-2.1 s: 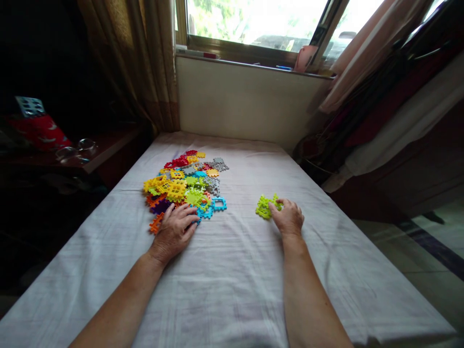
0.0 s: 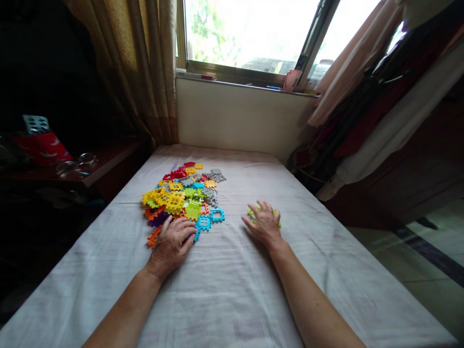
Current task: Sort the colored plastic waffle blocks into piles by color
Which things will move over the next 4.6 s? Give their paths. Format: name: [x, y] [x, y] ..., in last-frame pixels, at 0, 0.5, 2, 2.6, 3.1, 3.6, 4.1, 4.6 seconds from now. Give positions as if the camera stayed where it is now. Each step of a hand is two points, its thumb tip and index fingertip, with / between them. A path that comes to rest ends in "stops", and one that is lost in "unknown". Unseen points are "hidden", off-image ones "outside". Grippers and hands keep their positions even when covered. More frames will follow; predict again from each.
yellow window waffle block: hidden hidden hidden [185, 207] [185, 207] [196, 210] [230, 201] [231, 201]
green waffle block: [193, 211] [193, 211] [256, 207] stops
blue four-pane waffle block: [196, 234] [194, 235] [195, 241] [195, 241] [200, 255] [197, 246] [183, 233] [183, 232]
left hand: [193, 235]/[198, 234] [190, 231]/[193, 231] [175, 222]/[174, 209] [179, 224]/[181, 215] [199, 239]/[200, 228] [197, 244]/[196, 230] [183, 228]/[185, 223] [183, 228]/[184, 223]
right hand: [248, 215]/[250, 207] [254, 209]/[255, 203] [254, 208]/[258, 203] [216, 221]/[213, 214] [204, 221]/[205, 205] [206, 216]/[204, 210] [232, 204]/[236, 200] [207, 219]/[210, 210]

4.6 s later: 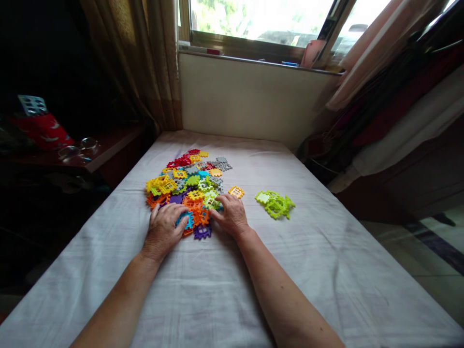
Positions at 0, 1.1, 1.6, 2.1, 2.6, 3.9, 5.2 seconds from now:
green window waffle block: [212, 200] [267, 192] [267, 192] [267, 192] hidden hidden hidden
solid green waffle block: hidden [210, 196] [210, 196] [210, 196] [254, 188] [260, 196] hidden
right hand: [211, 208]/[215, 200] [218, 201]/[221, 194] [214, 200]/[215, 195] [210, 201]/[212, 199] [255, 193]/[256, 192] [214, 202]/[214, 199] [212, 205]/[212, 204]

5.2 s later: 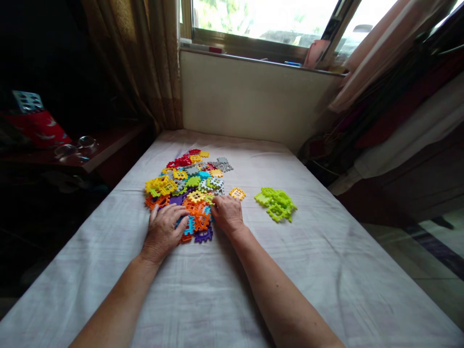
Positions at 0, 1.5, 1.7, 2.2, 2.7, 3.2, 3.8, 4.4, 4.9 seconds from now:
green window waffle block: hidden [159, 185] [159, 185] [173, 198] [214, 199] [282, 199] hidden hidden hidden
left hand: [186, 217]/[188, 215] [153, 202]/[152, 194] [152, 202]/[152, 194] [164, 205]/[166, 197] [188, 215]/[193, 205] [176, 211]/[180, 203] [181, 194]/[183, 189] [175, 194]/[168, 192] [186, 195]/[188, 194]
right hand: [212, 206]/[212, 205] [239, 196]/[238, 197] [239, 196]/[237, 198] [225, 199]/[222, 194] [221, 200]/[219, 200] [284, 193]/[287, 191] [242, 196]/[240, 199] [244, 200]/[241, 203] [241, 197]/[239, 201]

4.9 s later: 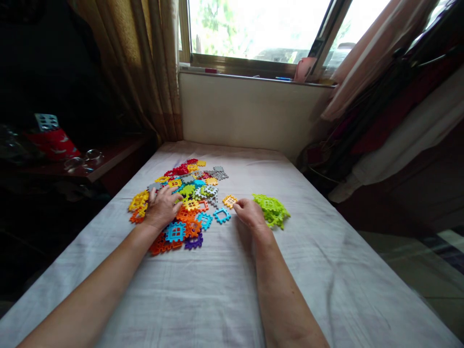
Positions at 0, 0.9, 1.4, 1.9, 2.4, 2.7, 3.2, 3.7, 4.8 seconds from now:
solid green waffle block: [187, 190] [187, 190] [187, 189] [188, 187] [193, 185] [226, 198] [266, 206] hidden hidden
left hand: [180, 202]/[183, 201] [189, 193]/[186, 193] [188, 191]/[190, 193] [192, 194]/[190, 194] [190, 182]/[192, 182] [215, 194]/[219, 189] [214, 201]/[213, 194] [217, 197]/[218, 198] [231, 202]/[230, 199]
right hand: [234, 205]/[233, 208] [282, 204]/[278, 198] [274, 198]/[276, 194] [268, 194]/[268, 190] [253, 192]/[251, 189] [230, 201]/[230, 197] [274, 200]/[276, 198] [267, 193]/[267, 192] [275, 187]/[272, 187]

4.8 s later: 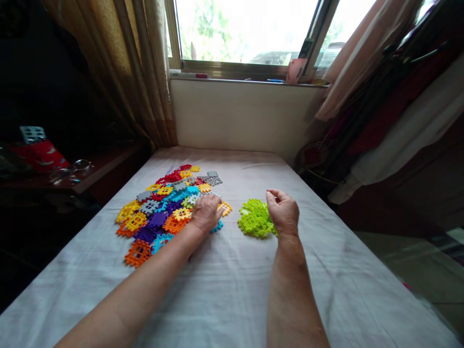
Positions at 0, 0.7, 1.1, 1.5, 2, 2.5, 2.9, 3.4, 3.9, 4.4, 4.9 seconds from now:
light green waffle block: [190, 201] [186, 205] [202, 204] [243, 225] hidden hidden hidden hidden hidden hidden hidden
pile of green waffle blocks: [256, 218] [256, 218] [256, 218] [252, 221] [257, 211] [261, 189] [261, 179] [264, 177] [265, 179] [262, 174] [259, 173]
left hand: [223, 210]/[222, 206] [189, 210]/[181, 204] [202, 213]/[198, 202] [238, 232]/[236, 213] [200, 235]/[209, 225] [196, 230]/[201, 218] [195, 231]/[201, 219] [195, 230]/[200, 219] [195, 231]/[200, 220] [194, 231]/[200, 220] [196, 231]/[202, 224]
right hand: [268, 193]/[266, 193] [262, 193]/[261, 192] [265, 192]/[264, 192] [259, 202]/[263, 194] [240, 214]/[251, 201] [252, 188]/[262, 180] [256, 178]/[266, 173] [237, 177]/[238, 171] [248, 178]/[255, 171] [256, 180]/[271, 174] [254, 183]/[262, 175]

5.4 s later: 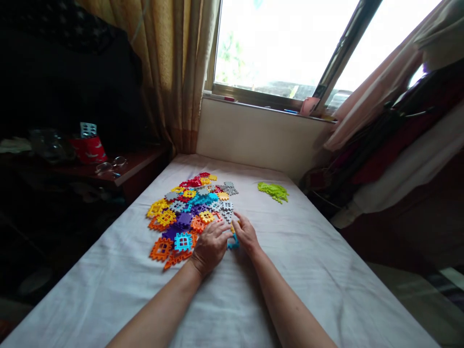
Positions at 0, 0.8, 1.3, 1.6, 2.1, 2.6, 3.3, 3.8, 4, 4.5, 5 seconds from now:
blue open-frame waffle block: [233, 242] [233, 242] [233, 242] [229, 240] [263, 236] [264, 238] [264, 238] [270, 241] stops
left hand: [224, 239]/[233, 235] [186, 250]/[179, 236] [187, 252]/[182, 235] [188, 253]/[184, 238] [187, 251]/[186, 234] [194, 211]/[192, 199] [215, 217]/[212, 206] [198, 230]/[194, 230] [187, 229]/[185, 230] [186, 232]/[187, 230] [180, 231]/[181, 232]
right hand: [234, 220]/[232, 213] [245, 243]/[238, 240] [239, 246]/[235, 238] [233, 251]/[230, 244] [262, 241]/[262, 240] [261, 240]/[263, 232] [257, 240]/[258, 232] [255, 239]/[254, 231] [241, 243]/[236, 236] [218, 250]/[212, 242] [220, 237]/[221, 236]

